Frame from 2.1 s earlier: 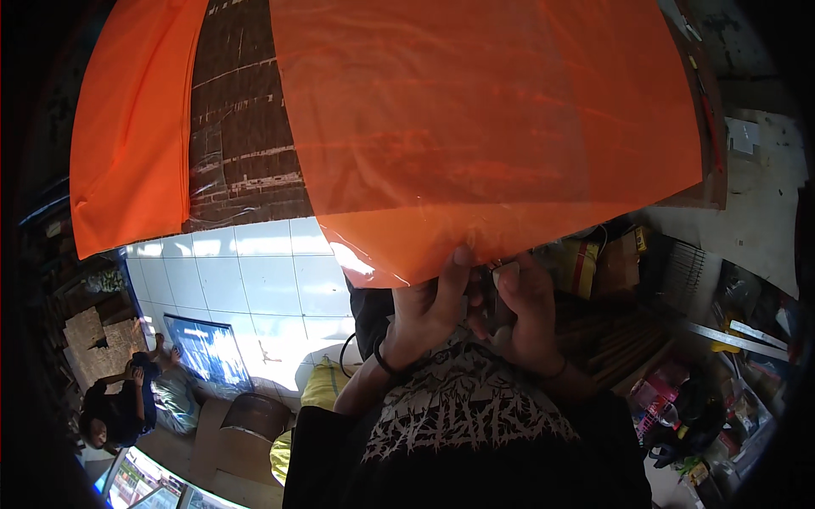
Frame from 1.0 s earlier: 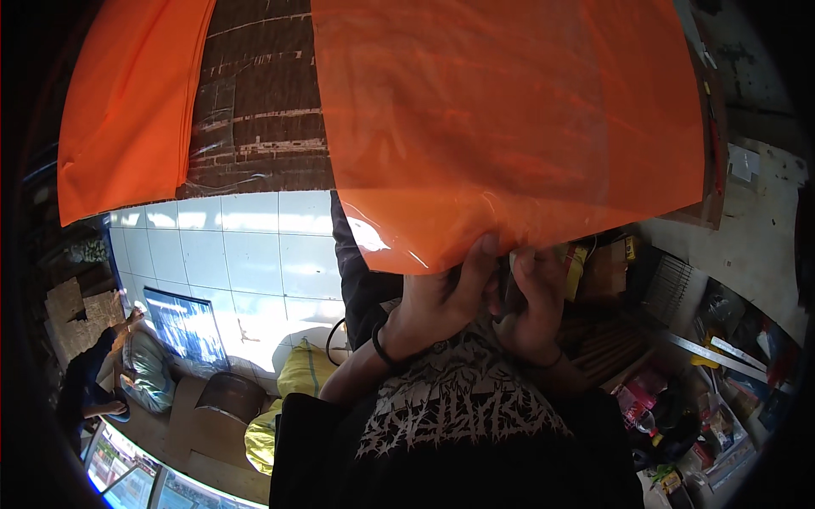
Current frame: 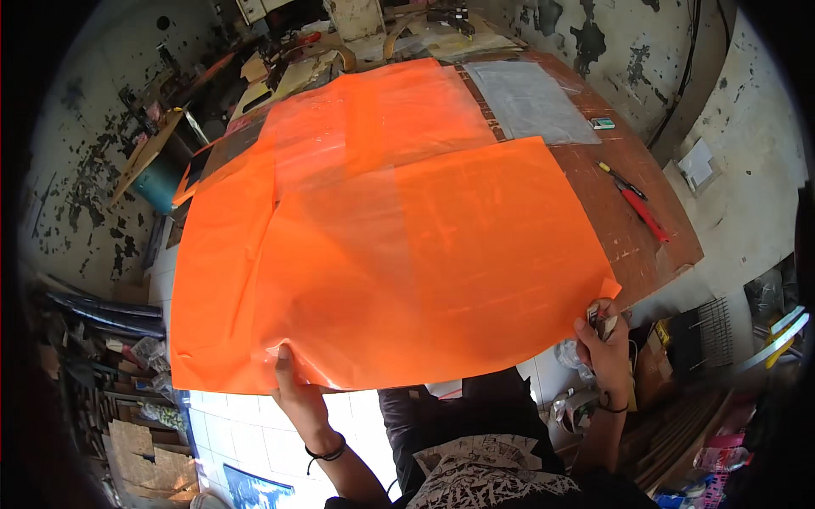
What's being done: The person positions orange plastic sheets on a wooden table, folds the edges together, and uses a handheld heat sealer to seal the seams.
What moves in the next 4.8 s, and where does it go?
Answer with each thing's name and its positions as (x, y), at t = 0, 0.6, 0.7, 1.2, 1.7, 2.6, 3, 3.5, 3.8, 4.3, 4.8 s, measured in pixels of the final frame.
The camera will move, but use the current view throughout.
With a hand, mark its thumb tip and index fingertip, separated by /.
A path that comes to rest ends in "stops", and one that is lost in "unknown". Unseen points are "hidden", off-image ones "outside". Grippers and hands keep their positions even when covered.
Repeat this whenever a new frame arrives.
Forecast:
clear plastic sheet: (528, 102) (526, 96) (524, 95) (531, 99) (513, 239) (547, 256) (539, 254) (539, 260) (544, 267) (547, 262) (558, 243)
small metal stapler: (600, 321) (534, 119) (537, 112) (569, 161) (596, 307) (640, 329) (626, 342) (617, 346) (617, 351) (620, 351) (651, 355)
left hand: (280, 348)/(283, 337) (485, 353)/(470, 308) unknown
right hand: (581, 314)/(588, 312) (526, 126)/(535, 116) (533, 119)/(537, 108) (564, 165)/(567, 144) (565, 315)/(575, 289) (619, 316)/(627, 322) (603, 337)/(615, 338) (587, 343)/(605, 343) (592, 344)/(606, 348) (594, 341)/(608, 343) (611, 354)/(631, 352)

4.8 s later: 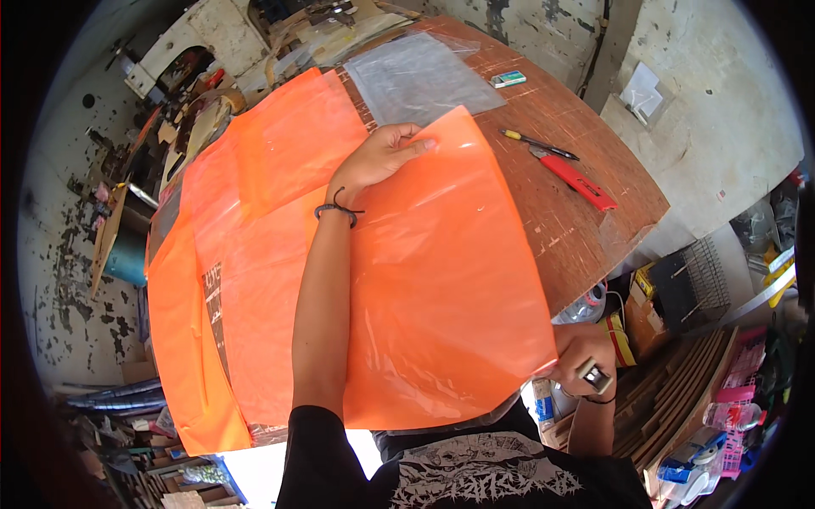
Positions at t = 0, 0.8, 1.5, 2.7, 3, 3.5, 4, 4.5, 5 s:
orange sheet: (357, 286) (351, 313) (325, 324) (323, 326) (324, 319) stops
clear plastic sheet: (439, 274) (394, 324) (383, 306) (383, 319) (388, 303) stops
small metal stapler: (593, 375) (588, 326) (520, 346) (540, 367) (548, 356) (555, 349) (559, 351) stops
left hand: (433, 140)/(428, 146) (231, 262)/(217, 274) (382, 192)/(353, 171) (378, 197)/(365, 179) (370, 186)/(366, 180) (361, 185)/(352, 191) (365, 179)/(348, 192) (367, 177)/(338, 195) (365, 176)/(356, 181)
right hand: (540, 379)/(565, 375) (554, 318)/(569, 324) (501, 341)/(499, 333) (509, 353)/(516, 357) (517, 347)/(531, 351) (520, 341)/(539, 345) (523, 349)/(544, 348) stops

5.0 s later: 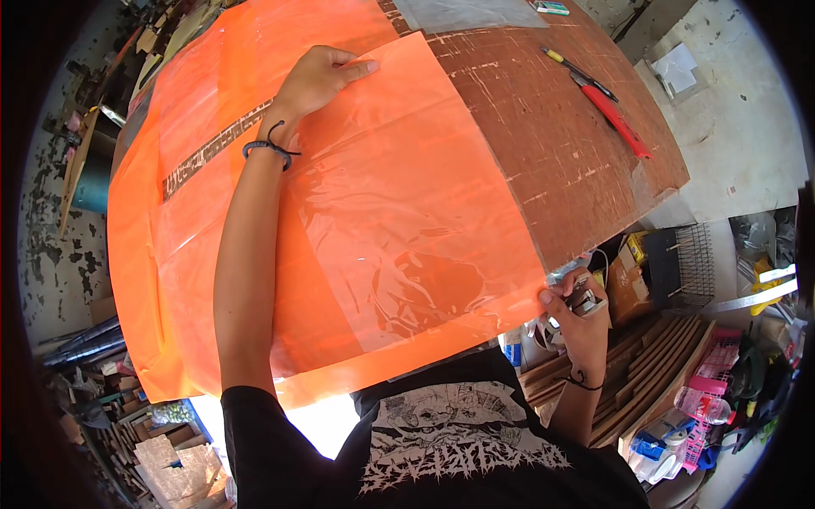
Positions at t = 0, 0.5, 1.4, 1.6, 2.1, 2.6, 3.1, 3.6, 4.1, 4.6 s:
orange sheet: (299, 227) (299, 228) (271, 238) (256, 254) (276, 288) (303, 241) (302, 252) (293, 257) (302, 249) (302, 244)
clear plastic sheet: (405, 204) (407, 207) (401, 207) (372, 226) (388, 264) (415, 204) (418, 210) (418, 226) (420, 213) (422, 208)
small metal stapler: (582, 299) (583, 303) (580, 298) (580, 301) (585, 296) (552, 326) (523, 347) (500, 372) (492, 370) (498, 366)
left hand: (378, 64)/(361, 72) (379, 63)/(362, 72) (375, 51)/(364, 57) (341, 26)/(334, 21) (63, 101)/(114, 60) (433, 384)/(428, 329) (444, 356)/(446, 338) (448, 342)/(455, 339) (464, 347)/(472, 347) (470, 345)/(481, 336)
right hand: (544, 289)/(566, 291) (542, 296)/(566, 292) (542, 295)/(564, 290) (547, 292)/(563, 290) (572, 286)/(563, 289) (569, 303)/(548, 298) (537, 318)/(515, 332) (503, 376)/(490, 353) (493, 367)/(481, 349) (505, 349)/(493, 333)

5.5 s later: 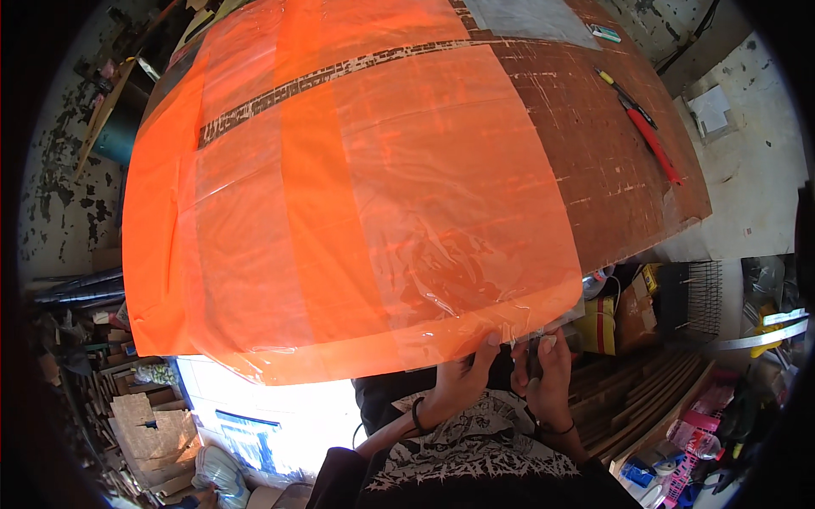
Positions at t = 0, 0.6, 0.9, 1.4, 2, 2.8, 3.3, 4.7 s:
orange sheet: (331, 214) (325, 214) (328, 216) (330, 230) (334, 239) (337, 241) (336, 241) (289, 195)
clear plastic sheet: (458, 197) (456, 200) (458, 209) (460, 221) (467, 228) (470, 228) (468, 227) (435, 264)
small metal stapler: (534, 356) (521, 364) (515, 366) (509, 368) (514, 364) (513, 362) (522, 358) (583, 307)
left hand: (491, 333)/(500, 331) (492, 337)/(503, 334) (481, 336)/(499, 332) (492, 334)/(503, 343) (498, 336)/(508, 341) (499, 335)/(511, 339) (499, 333)/(511, 334) (131, 220)/(154, 190)
right hand: (548, 335)/(538, 327) (537, 346)/(527, 336) (531, 351)/(515, 343) (526, 348)/(504, 330) (526, 346)/(511, 322) (522, 344)/(511, 325) (539, 338)/(522, 317) (566, 283)/(586, 279)

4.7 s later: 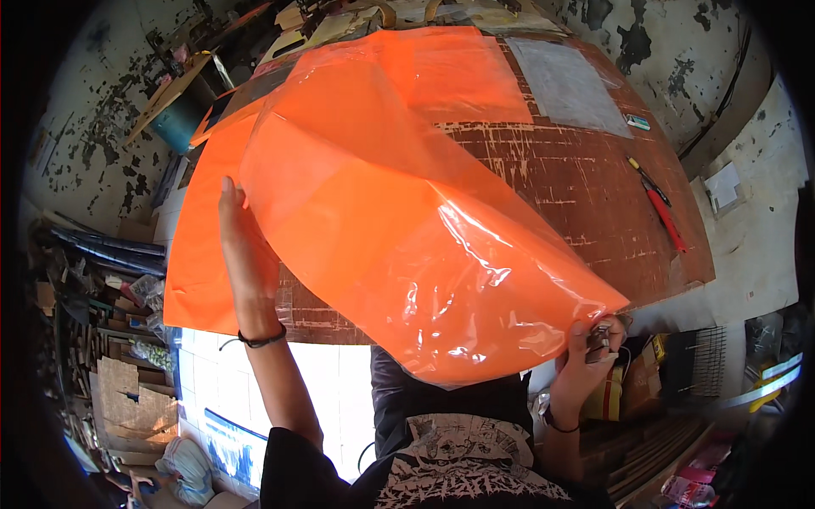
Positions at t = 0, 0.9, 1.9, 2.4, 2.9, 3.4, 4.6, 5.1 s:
orange sheet: (388, 216) (380, 213) (399, 200) (404, 232) (427, 226) (420, 225) (403, 254) (401, 257)
clear plastic sheet: (490, 293) (424, 298) (427, 283) (420, 296) (437, 296) (429, 294) (413, 302) (412, 299)
small metal stapler: (599, 341) (601, 253) (597, 352) (496, 396) (602, 344) (601, 348) (461, 400) (459, 400)
left hand: (242, 190)/(261, 175) (277, 228)/(282, 221) (285, 295)/(261, 269) (428, 365)/(442, 359) (356, 371)/(365, 361) (317, 379)/(337, 369) (442, 371)/(457, 371) (444, 373)/(459, 370)
right hand: (587, 320)/(603, 320) (576, 239)/(589, 238) (586, 339)/(583, 339) (512, 388)/(497, 372) (573, 327)/(590, 325) (573, 331)/(591, 326) (467, 379)/(457, 374) (465, 379)/(457, 374)

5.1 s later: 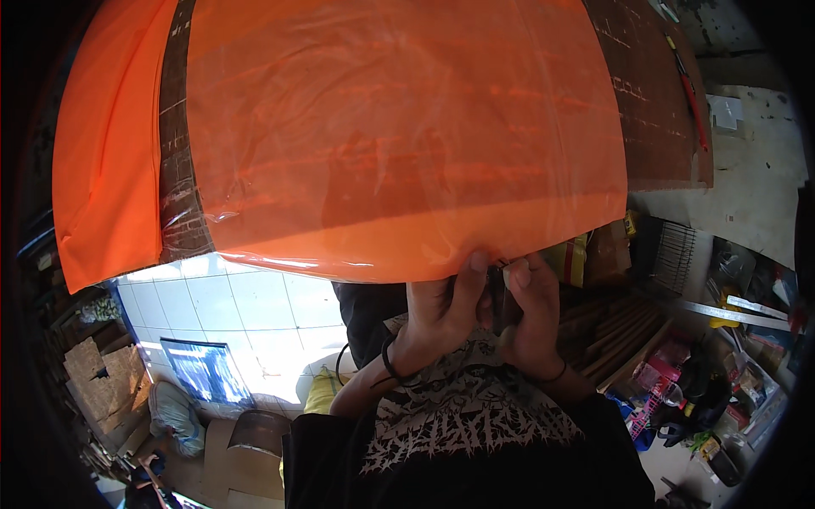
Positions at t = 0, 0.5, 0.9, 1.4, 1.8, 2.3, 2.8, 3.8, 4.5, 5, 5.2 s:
orange sheet: (388, 64) (389, 66) (387, 66) (390, 51) outside outside (562, 50) (553, 76) stops
clear plastic sheet: (407, 134) (408, 136) (406, 136) (408, 130) (440, 121) (545, 43) (468, 43) (458, 80) stops
small metal stapler: (504, 295) (508, 293) (504, 290) (556, 278) (651, 125) (662, 235) (571, 231) (534, 254) stops
left hand: (476, 254)/(490, 244) (475, 250)/(494, 245) (475, 253)/(494, 244) (459, 253)/(472, 246) (237, 267)/(239, 227) outside (444, 242)/(440, 223) (492, 209)/(504, 233) (499, 213)/(507, 230) (500, 212)/(512, 226) (498, 211)/(511, 217)
right hand: (513, 263)/(491, 252) (521, 261)/(495, 247) (516, 259)/(494, 242) (585, 254)/(557, 223) (639, 113)/(636, 103) (641, 203)/(666, 208) (551, 225)/(568, 188) (550, 223)/(521, 221) (550, 216)/(526, 215) (546, 218)/(521, 211) (543, 214)/(520, 201)

